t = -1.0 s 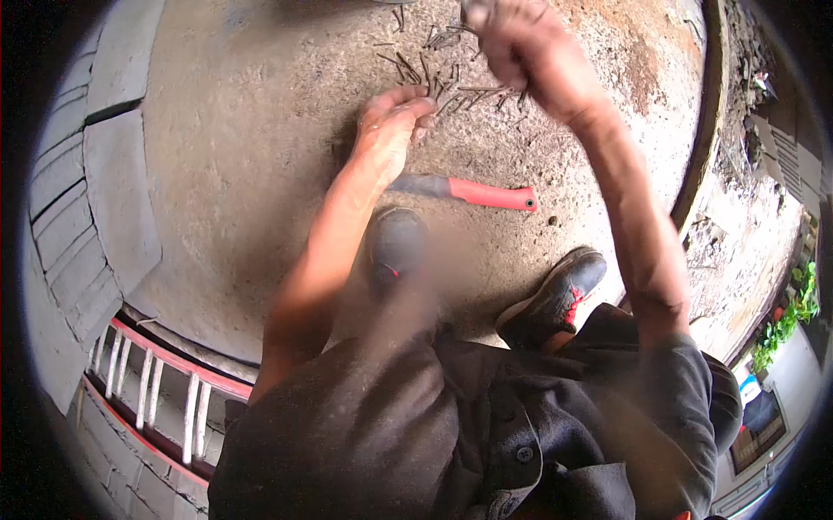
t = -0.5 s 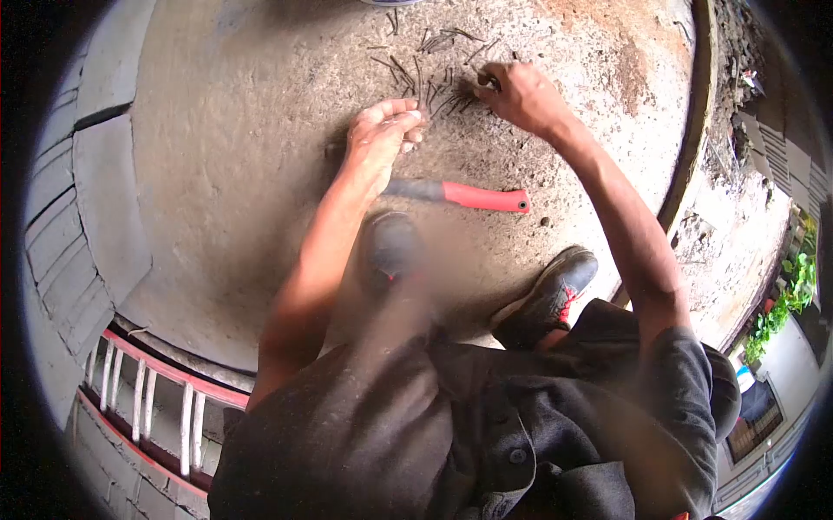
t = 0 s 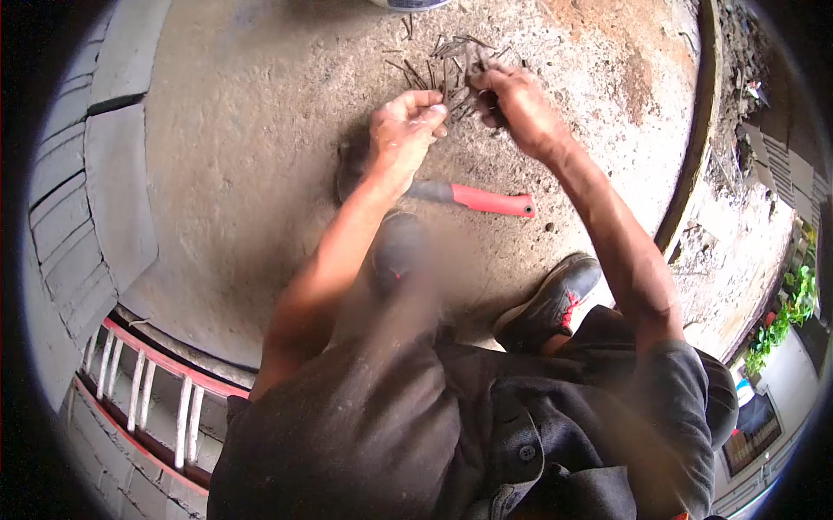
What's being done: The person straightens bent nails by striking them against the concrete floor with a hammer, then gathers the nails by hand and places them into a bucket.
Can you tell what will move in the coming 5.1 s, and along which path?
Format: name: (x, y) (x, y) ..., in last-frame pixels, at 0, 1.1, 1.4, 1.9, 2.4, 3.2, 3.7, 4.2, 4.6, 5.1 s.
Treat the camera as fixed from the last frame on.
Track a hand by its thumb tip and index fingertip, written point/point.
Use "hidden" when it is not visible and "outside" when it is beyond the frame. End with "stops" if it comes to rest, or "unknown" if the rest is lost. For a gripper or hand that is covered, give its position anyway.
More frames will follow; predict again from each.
bunch of rusty nails: (442, 70) (442, 70) (442, 70) (477, 85) (468, 74) (473, 85) (452, 88) (467, 100) outside hidden
left hand: (442, 109)/(439, 102) (443, 112)/(442, 106) (420, 116)/(399, 73) (433, 80)/(429, 50) (437, 62)/(442, 36) (451, 101)/(453, 62) (435, 89)/(439, 73) (413, 105)/(412, 81) (466, 132)/(460, 96) (463, 124)/(465, 113)
right hand: (477, 76)/(470, 88) (463, 87)/(457, 105) (592, 59)/(581, 65) (533, 124)/(543, 76) (491, 80)/(494, 63) (488, 106)/(498, 80) (440, 104)/(460, 79) (470, 96)/(471, 83) outside outside

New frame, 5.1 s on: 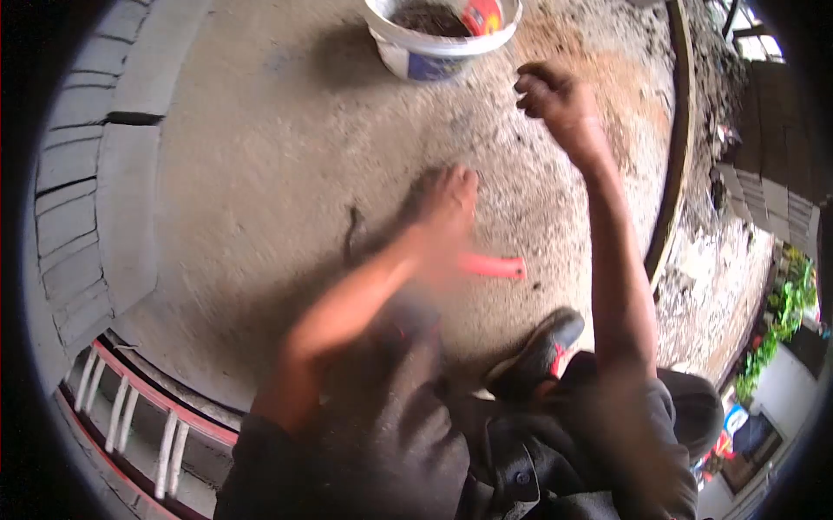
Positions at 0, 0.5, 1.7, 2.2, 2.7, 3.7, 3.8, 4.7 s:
left hand: (465, 195)/(468, 185) (449, 172)/(445, 164) (455, 170)/(450, 164) (405, 5)/outside (445, 185)/(446, 167) (396, 24)/(376, 13) (419, 48)/(401, 34) (387, 36)/(356, 21)
right hand: (525, 78)/(518, 72) (490, 154)/(482, 140) (508, 153)/(512, 146) (505, 133)/(510, 129) (474, 84)/(475, 73) (548, 43)/(528, 42) (505, 122)/(502, 104) (565, 76)/(572, 71)

